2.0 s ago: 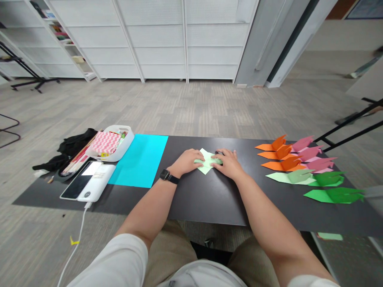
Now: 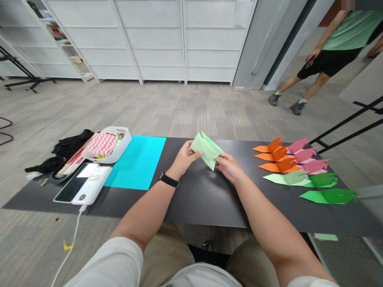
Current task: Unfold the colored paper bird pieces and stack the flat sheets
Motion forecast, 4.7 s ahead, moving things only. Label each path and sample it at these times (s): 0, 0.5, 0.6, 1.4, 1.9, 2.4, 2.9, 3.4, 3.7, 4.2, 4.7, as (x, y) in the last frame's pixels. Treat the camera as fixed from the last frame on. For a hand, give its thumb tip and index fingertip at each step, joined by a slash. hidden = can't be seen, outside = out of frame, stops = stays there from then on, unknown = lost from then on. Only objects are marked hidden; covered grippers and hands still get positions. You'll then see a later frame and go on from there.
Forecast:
light green folded origami paper: (207, 150) (210, 152) (209, 153) (204, 161) (205, 157) (206, 160) (205, 160) (204, 156) (204, 156) (208, 158) (209, 159)
left hand: (203, 152)/(198, 143) (207, 157)/(200, 144) (208, 160)/(201, 145) (198, 159)/(196, 148) (198, 161)/(203, 161) (201, 163)/(204, 160) (203, 164)/(206, 162) (201, 163)/(203, 159) (200, 163)/(203, 159) (204, 167)/(209, 164) (206, 169)/(209, 167)
right hand: (214, 157)/(211, 155) (213, 155)/(214, 151) (212, 155)/(213, 152) (217, 161)/(216, 152) (210, 167)/(207, 164) (223, 160)/(215, 153) (219, 161)/(212, 154) (220, 164)/(210, 155) (219, 164)/(209, 155) (218, 160)/(212, 159) (216, 161)/(215, 160)

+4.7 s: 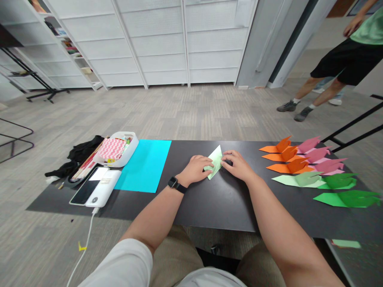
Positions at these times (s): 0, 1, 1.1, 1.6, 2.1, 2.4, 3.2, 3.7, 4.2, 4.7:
left hand: (212, 171)/(215, 169) (215, 175)/(216, 165) (215, 175)/(217, 165) (216, 175)/(216, 167) (213, 168)/(215, 165) (212, 168)/(215, 165) (216, 172)/(214, 167) (215, 176)/(214, 168) (210, 164)/(214, 160) (205, 163)/(210, 161)
right hand: (222, 163)/(221, 162) (220, 162)/(220, 162) (220, 162)/(220, 161) (219, 162)/(220, 155) (223, 158)/(223, 155) (219, 160)/(219, 160) (219, 165)/(220, 158) (227, 157)/(231, 149) (221, 164)/(219, 160) (223, 161)/(221, 158)

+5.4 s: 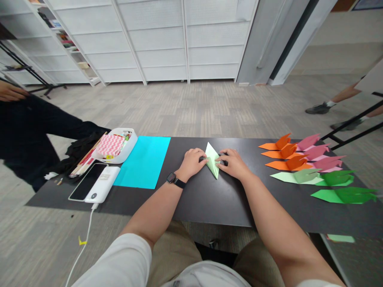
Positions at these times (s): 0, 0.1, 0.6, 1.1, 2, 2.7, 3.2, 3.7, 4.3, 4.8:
left hand: (208, 160)/(206, 159) (207, 160)/(205, 159) (207, 162)/(205, 159) (209, 162)/(210, 160) (212, 172)/(212, 164) (206, 162)/(207, 158) (206, 162)/(208, 158) (207, 160)/(209, 160) (209, 163)/(211, 162) (209, 163)/(210, 164)

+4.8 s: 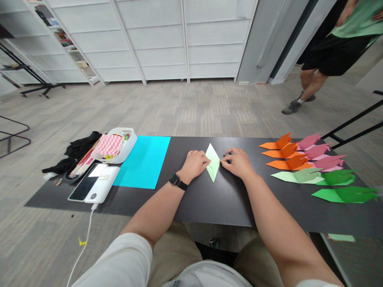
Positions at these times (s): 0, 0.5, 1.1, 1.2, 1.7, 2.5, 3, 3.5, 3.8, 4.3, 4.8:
left hand: (209, 163)/(210, 163) (205, 162)/(206, 163) (210, 164)/(209, 163) (209, 165)/(210, 160) (207, 161)/(207, 157) (202, 162)/(212, 161) (209, 166)/(212, 161) (207, 162)/(210, 158) (210, 162)/(211, 157) (206, 161)/(209, 155) (208, 162)/(212, 159)
right hand: (223, 161)/(222, 162) (217, 162)/(215, 162) (218, 161)/(216, 162) (218, 161)/(216, 160) (219, 157)/(219, 162) (221, 161)/(215, 156) (228, 154)/(223, 151) (218, 163)/(216, 160) (219, 161)/(217, 161) (223, 156)/(220, 158) (221, 161)/(217, 161)

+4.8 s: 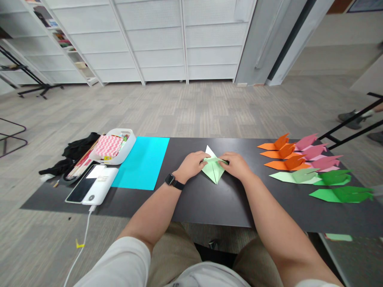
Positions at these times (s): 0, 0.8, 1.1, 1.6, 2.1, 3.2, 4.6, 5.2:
light green folded origami paper: (213, 165) (216, 168) (216, 165) (211, 158) (210, 157) (209, 154) (209, 155) (216, 154)
left hand: (206, 163)/(211, 159) (202, 159)/(213, 158) (208, 163)/(209, 160) (204, 160)/(201, 160) (202, 160)/(199, 160) (211, 168)/(211, 164) (211, 170)/(213, 164) (209, 166)/(210, 159)
right hand: (220, 162)/(216, 162) (221, 162)/(217, 161) (219, 158)/(217, 152) (221, 157)/(219, 156) (214, 167)/(209, 166) (215, 166)/(210, 165) (217, 165)/(210, 164) (223, 164)/(219, 164)

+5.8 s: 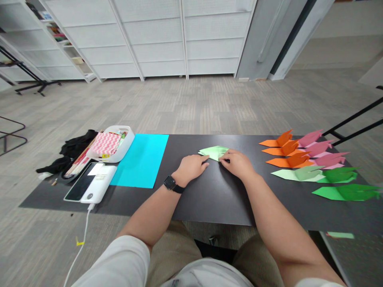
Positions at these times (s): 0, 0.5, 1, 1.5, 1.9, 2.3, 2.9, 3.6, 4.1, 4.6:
light green folded origami paper: (215, 152) (216, 152) (212, 156) (211, 160) (212, 162) (212, 161) (210, 157) stops
left hand: (208, 164)/(209, 157) (201, 161)/(201, 155) (194, 144)/(194, 147) (204, 156)/(205, 158) (204, 159)/(206, 159) (206, 162)/(208, 161) (205, 159)/(209, 157) (209, 163)/(209, 160) stops
right hand: (222, 160)/(219, 161) (222, 160)/(219, 161) (219, 163)/(216, 163) (217, 161)/(215, 160) (218, 159)/(213, 159) (218, 156)/(212, 157) (215, 156)/(212, 158) (214, 160)/(211, 154) (220, 161)/(222, 149) (227, 160)/(227, 148)

